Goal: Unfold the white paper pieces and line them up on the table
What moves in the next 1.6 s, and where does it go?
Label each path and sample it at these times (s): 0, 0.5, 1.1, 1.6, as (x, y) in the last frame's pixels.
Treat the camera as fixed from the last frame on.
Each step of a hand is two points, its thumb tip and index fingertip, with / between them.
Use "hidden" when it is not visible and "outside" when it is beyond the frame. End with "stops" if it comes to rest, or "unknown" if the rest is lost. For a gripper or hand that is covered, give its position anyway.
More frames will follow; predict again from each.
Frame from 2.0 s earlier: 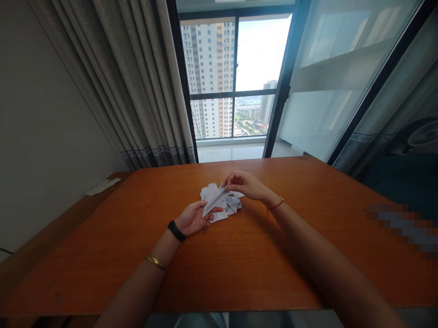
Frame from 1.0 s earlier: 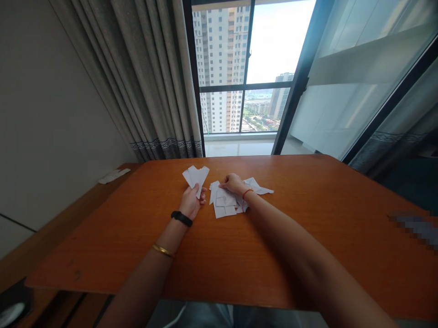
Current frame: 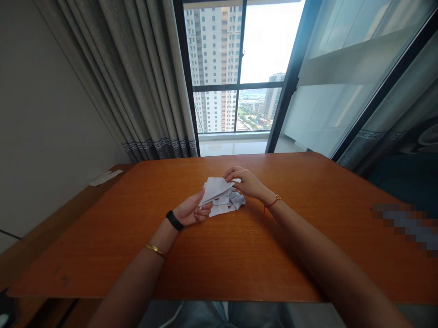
stack of pointed paper airplanes: (216, 190) (222, 184) (234, 198) (235, 198)
left hand: (211, 192)/(210, 202) (220, 194)/(220, 197) (234, 206)/(229, 194) (234, 208)/(230, 198)
right hand: (230, 183)/(226, 185) (218, 193)/(222, 199) (233, 213)/(229, 199) (233, 209)/(230, 202)

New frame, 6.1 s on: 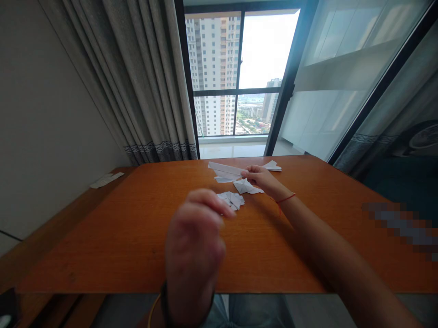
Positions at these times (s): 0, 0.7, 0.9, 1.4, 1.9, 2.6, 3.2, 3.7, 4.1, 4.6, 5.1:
stack of blunt-nosed paper airplanes: (227, 171) (220, 183) (216, 186) (211, 184) (205, 184) (221, 186) (228, 194) (226, 208) (228, 207) (229, 206) (223, 188)
left hand: (214, 234)/(204, 210) (216, 192)/(216, 185) (216, 189)/(215, 184) (209, 185)/(209, 183) (205, 187)/(205, 183) (225, 191)/(224, 187) (227, 207)/(224, 200) (228, 216)/(226, 207) (226, 212)/(223, 211) (225, 208)/(225, 208) (224, 197)/(222, 181)
right hand: (242, 173)/(246, 176) (236, 182)/(243, 185) (233, 183)/(238, 187) (245, 188)/(250, 185) (238, 184)/(244, 181) (229, 188)/(233, 189) (238, 202)/(235, 199) (236, 220)/(230, 210) (237, 217)/(236, 208) (237, 211)/(236, 208) (232, 189)/(236, 193)

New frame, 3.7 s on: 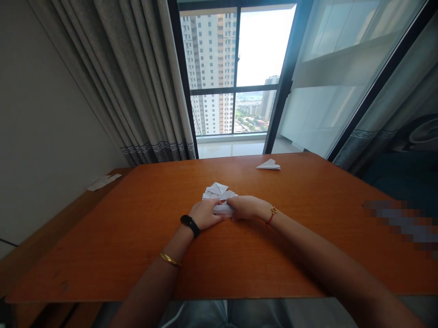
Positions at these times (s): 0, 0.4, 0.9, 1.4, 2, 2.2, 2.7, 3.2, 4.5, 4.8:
stack of blunt-nosed paper airplanes: (223, 209) (226, 208) (226, 207) (220, 188) (219, 190) (216, 188) (219, 183) (217, 181) (219, 185) (216, 185)
left hand: (226, 217)/(224, 208) (224, 213)/(220, 212) (223, 209)/(223, 209) (220, 198)/(219, 181) (216, 187)/(219, 188) (211, 186)/(212, 189) (219, 193)/(213, 178) (208, 185)/(210, 178) (214, 187)/(215, 192) (212, 186)/(212, 192)
right hand: (234, 221)/(227, 211) (235, 218)/(234, 209) (235, 212)/(234, 208) (228, 190)/(233, 193) (225, 192)/(231, 194) (226, 190)/(229, 188) (223, 186)/(223, 187) (223, 183)/(225, 186) (224, 184)/(225, 189) (225, 182)/(228, 183)

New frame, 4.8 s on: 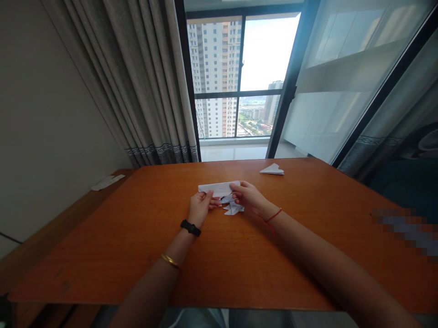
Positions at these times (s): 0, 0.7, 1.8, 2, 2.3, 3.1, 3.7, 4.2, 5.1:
stack of blunt-nosed paper airplanes: (219, 190) (275, 181) (279, 183) stops
stack of folded paper squares: (217, 194) (217, 194) (216, 195) (213, 195) (220, 177) (209, 187) (208, 191) (210, 191) (197, 188)
left hand: (215, 190)/(214, 196) (211, 191)/(211, 190) (205, 193)/(204, 189) (204, 193)/(204, 190) (206, 186)/(211, 189) (202, 185)/(203, 181) (208, 186)/(201, 187) (208, 186)/(205, 187) (196, 186)/(195, 185)
right hand: (227, 186)/(231, 187) (282, 181)/(285, 182) (223, 195)/(224, 188) (220, 197)/(220, 192) (227, 179)/(223, 180) (224, 177)/(223, 185) (214, 181)/(213, 186) (214, 183)/(215, 190) (230, 168)/(231, 181)

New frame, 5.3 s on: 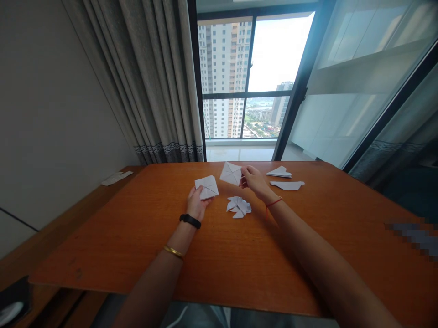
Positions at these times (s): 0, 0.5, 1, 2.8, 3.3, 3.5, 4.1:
stack of folded paper squares: (207, 188) (215, 189) (216, 191) (215, 193) stops
left hand: (204, 185)/(202, 184) (213, 186)/(210, 184) (214, 187)/(207, 183) (218, 197)/(205, 183) (213, 199)/(213, 198) (213, 199)/(214, 194) (217, 192)/(214, 196)
right hand: (241, 167)/(242, 175) (221, 184)/(223, 184) (218, 187)/(219, 188) (220, 197)/(221, 198) (223, 198)/(223, 197) (222, 200)/(223, 196) (221, 193)/(225, 195)

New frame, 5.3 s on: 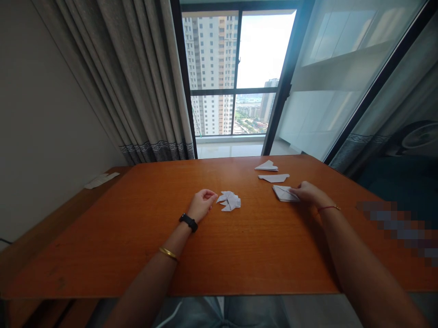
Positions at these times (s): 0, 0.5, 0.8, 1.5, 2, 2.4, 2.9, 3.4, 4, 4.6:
white origami butterfly: (229, 201) (229, 201) (229, 202) (223, 197) (213, 195) (214, 195) (213, 187) (220, 193) (222, 197) (206, 190)
white origami butterfly: hidden hidden hidden (233, 200) (236, 193) (234, 184) (235, 186) (230, 195) (228, 196) (208, 188)
left hand: (218, 195)/(215, 197) (220, 203)/(221, 204) (218, 204)/(221, 204) (220, 201)/(222, 201) (212, 196)/(209, 196) (214, 196)/(211, 197) (215, 193)/(210, 194) (225, 199)/(226, 200) (227, 203)/(222, 200) (210, 193)/(206, 195)
right hand: (290, 191)/(296, 195) (230, 204)/(237, 193) (235, 200)/(237, 200) (233, 194)/(232, 193) (241, 200)/(246, 201) (241, 186)/(240, 186) (235, 191)/(240, 192) (226, 205)/(227, 204) (231, 197)/(228, 202) (231, 205)/(236, 199)

